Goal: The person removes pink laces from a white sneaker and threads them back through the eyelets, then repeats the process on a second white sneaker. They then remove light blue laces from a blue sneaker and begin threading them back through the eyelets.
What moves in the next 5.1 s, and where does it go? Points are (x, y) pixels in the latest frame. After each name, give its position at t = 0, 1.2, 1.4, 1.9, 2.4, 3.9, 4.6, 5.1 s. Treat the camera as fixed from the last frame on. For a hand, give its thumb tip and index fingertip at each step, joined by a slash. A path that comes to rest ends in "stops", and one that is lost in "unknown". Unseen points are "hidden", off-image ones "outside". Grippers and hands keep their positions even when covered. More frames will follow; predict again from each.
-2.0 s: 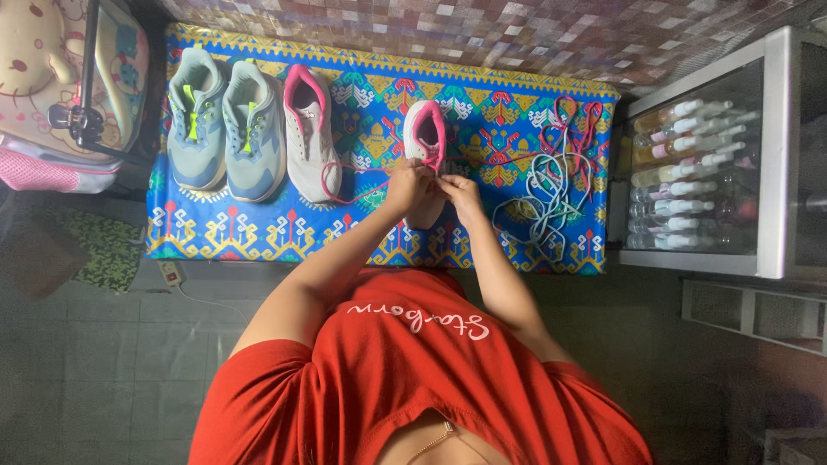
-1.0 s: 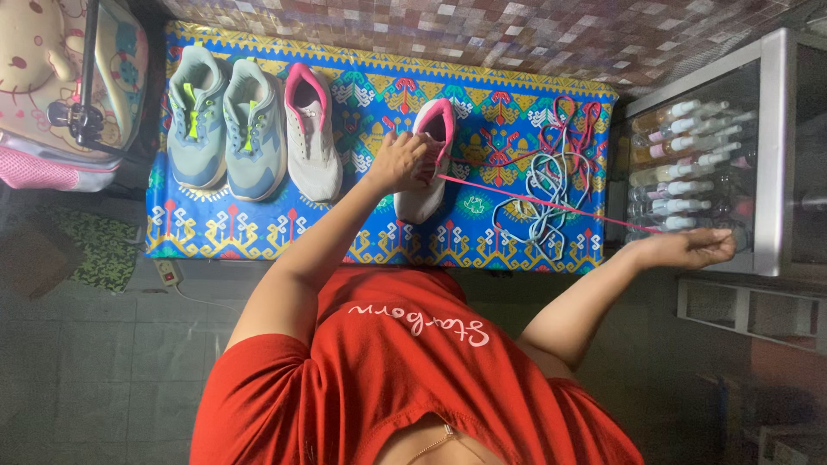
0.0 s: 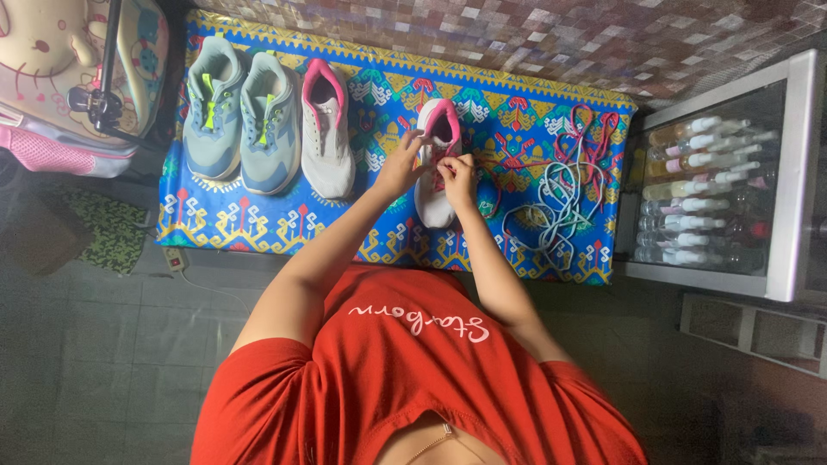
left hand: (431, 169)/(431, 141) (279, 119)/(279, 121) (233, 125)/(232, 128) (143, 101)/(138, 104) (437, 154)/(441, 144) (443, 181)/(449, 138) (435, 153)/(444, 142) (425, 156)/(432, 139)
right hand: (437, 167)/(439, 163) (430, 197)/(440, 166) (431, 197)/(453, 157) (428, 199)/(470, 155) (444, 156)/(450, 157) (535, 169)/(527, 167) (537, 141)/(538, 126) (438, 152)/(436, 150)

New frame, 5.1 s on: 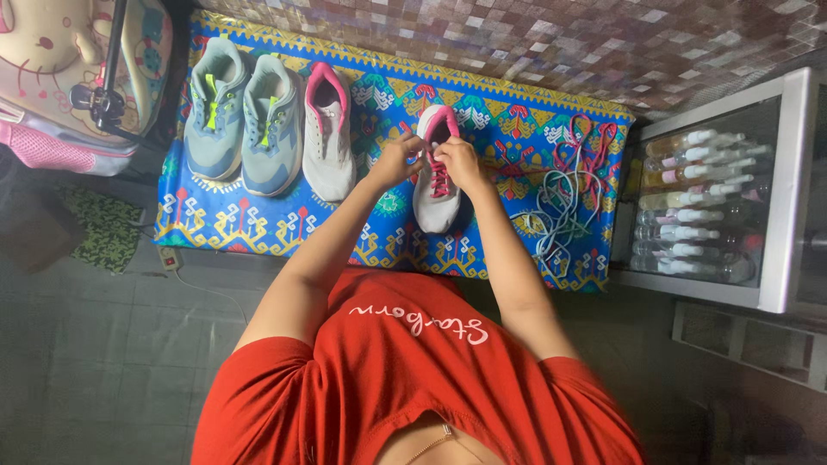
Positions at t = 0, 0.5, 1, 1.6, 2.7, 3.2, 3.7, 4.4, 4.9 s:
white sneaker with pink collar: (437, 171) (436, 169) (430, 175) (422, 178) stops
left hand: (427, 161)/(434, 144) (431, 157)/(430, 141) (424, 165)/(424, 158) (406, 135)/(405, 137) (434, 133)/(437, 124) (425, 138)/(431, 138) (427, 175)/(428, 170) (350, 113)/(356, 99) (288, 138)/(293, 124)
right hand: (439, 157)/(437, 155) (434, 156)/(432, 153) (476, 146)/(478, 158) (467, 138)/(458, 152) (435, 145)/(432, 141) (439, 146)/(430, 150) (434, 153)/(435, 141) (537, 142)/(533, 136) (588, 157)/(581, 152)

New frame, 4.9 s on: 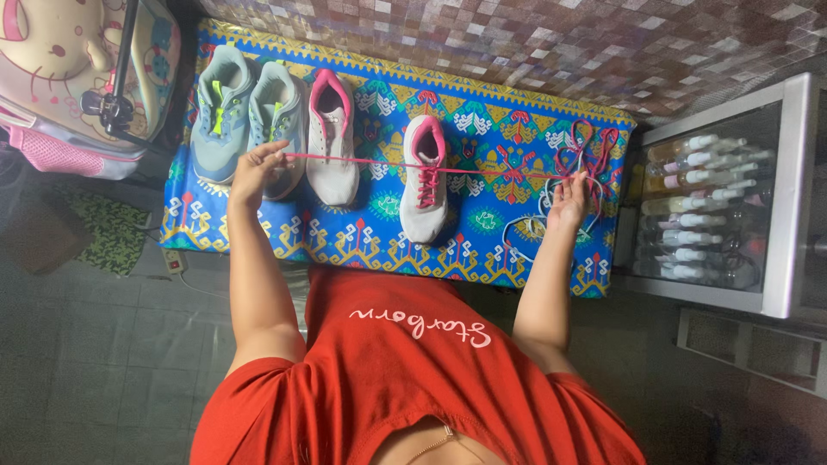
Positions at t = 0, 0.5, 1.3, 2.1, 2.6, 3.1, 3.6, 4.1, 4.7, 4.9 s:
white sneaker with pink collar: (424, 180) (424, 180) (424, 180) (424, 180) (424, 180) (424, 180) (424, 180) (425, 177) (552, 134) (572, 135)
pink shoelace: (426, 174) (429, 180) (431, 177) (430, 178) (430, 182) (432, 181) (424, 180) (433, 176) (578, 126) (597, 134)
left hand: (294, 142)/(299, 129) (359, 140)/(355, 123) (397, 140)/(404, 147) (436, 154)/(439, 154) (428, 170)/(438, 157) (437, 159)/(443, 167) (397, 157)/(400, 163) (421, 199)/(411, 172) (501, 173)/(499, 142) (501, 176)/(504, 149)
right hand: (589, 164)/(582, 159) (495, 159)/(512, 151) (468, 161)/(459, 159) (435, 160)/(433, 152) (436, 154)/(433, 158) (436, 155)/(444, 156) (453, 174)/(458, 182) (425, 199)/(439, 176) (513, 167)/(541, 144) (524, 165)/(555, 140)

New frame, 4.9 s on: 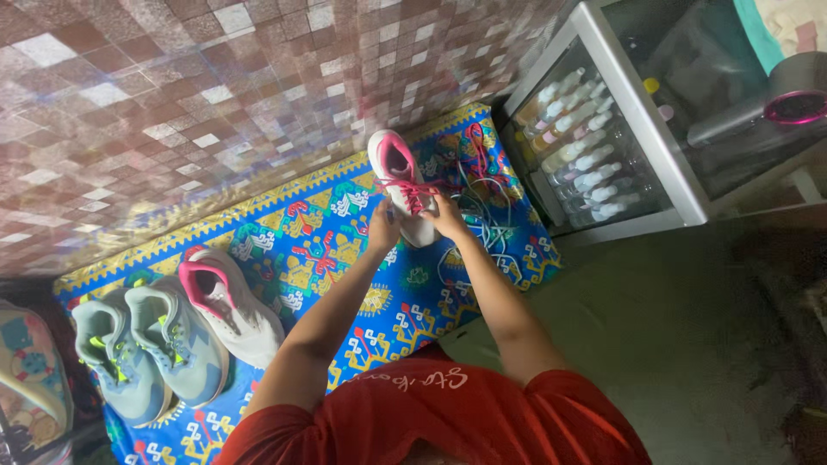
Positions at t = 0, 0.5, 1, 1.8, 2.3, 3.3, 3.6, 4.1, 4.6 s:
white sneaker with pink collar: (403, 189) (390, 172) stops
pink shoelace: (410, 192) (398, 167) stops
white sneaker with pink collar: (233, 307) (233, 307) (233, 307) (283, 246) (331, 234) (334, 246) stops
pink shoelace: (477, 158) (489, 134) (493, 129) (328, 201) (347, 208) (346, 234) (344, 232) (365, 239) (363, 244)
left hand: (403, 212)/(391, 188) (406, 220)/(399, 201) (400, 232)/(394, 218) (301, 231)/(288, 220) (336, 239)/(297, 225) (305, 245)/(312, 248) (304, 250)/(316, 256) (321, 251)/(332, 258) (205, 273)/(222, 282)
right hand: (407, 205)/(419, 168) (477, 148)/(500, 101) (489, 109)/(495, 103) (331, 202)/(334, 200) (343, 211)/(348, 200) (378, 232)/(386, 234) (353, 237)/(337, 250) (358, 264)/(349, 249) (464, 176)/(463, 186)

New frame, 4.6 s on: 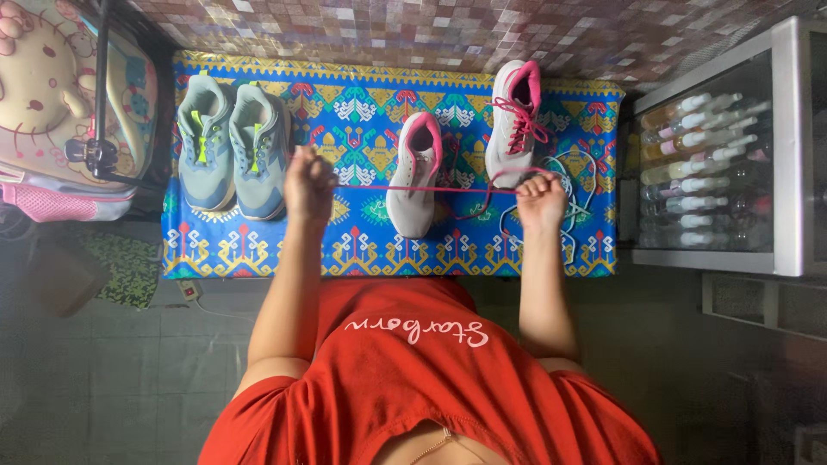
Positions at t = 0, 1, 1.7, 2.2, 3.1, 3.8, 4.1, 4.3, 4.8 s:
pink shoelace: (426, 190) (446, 244) (438, 210) (444, 225) (466, 228) (470, 227) (473, 227) (474, 224) (376, 184)
left hand: (299, 144)/(309, 158) (175, 220)/(167, 248) (424, 189)/(430, 184) (433, 188)/(432, 184) (434, 189)/(433, 185) (434, 194)/(432, 188) (430, 188)/(431, 180) (412, 180)/(416, 173) (120, 117)/(112, 113)
right hand: (555, 166)/(551, 174) (750, 139)/(720, 129) (437, 194)/(438, 192) (435, 201)/(438, 196) (437, 200)/(438, 200) (436, 193)/(443, 184) (431, 201)/(431, 181) (432, 203)/(429, 178) (423, 202)/(425, 178)

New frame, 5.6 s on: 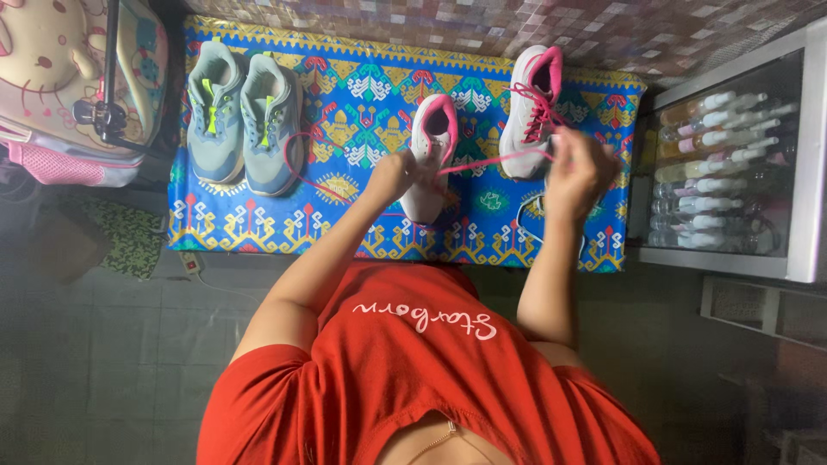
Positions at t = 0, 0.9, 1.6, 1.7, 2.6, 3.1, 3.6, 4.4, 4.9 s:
pink shoelace: (452, 169) (431, 151) (432, 165) (430, 167) (429, 161) (382, 171) (383, 174) (373, 188) (402, 210)
left hand: (426, 166)/(417, 163) (432, 170)/(421, 165) (421, 179)/(421, 169) (420, 180)/(422, 173) (417, 180)/(421, 173) (273, 131)/(265, 134) (115, 102)/(122, 117) (302, 129)/(283, 114) (351, 188)/(344, 178)
right hand: (559, 140)/(560, 137) (431, 181)/(429, 175) (417, 178)/(422, 172) (417, 178)/(422, 172) (422, 179)/(422, 174) (414, 197)/(429, 160) (418, 193)/(450, 169) (377, 222)/(362, 198) (492, 218)/(486, 214)

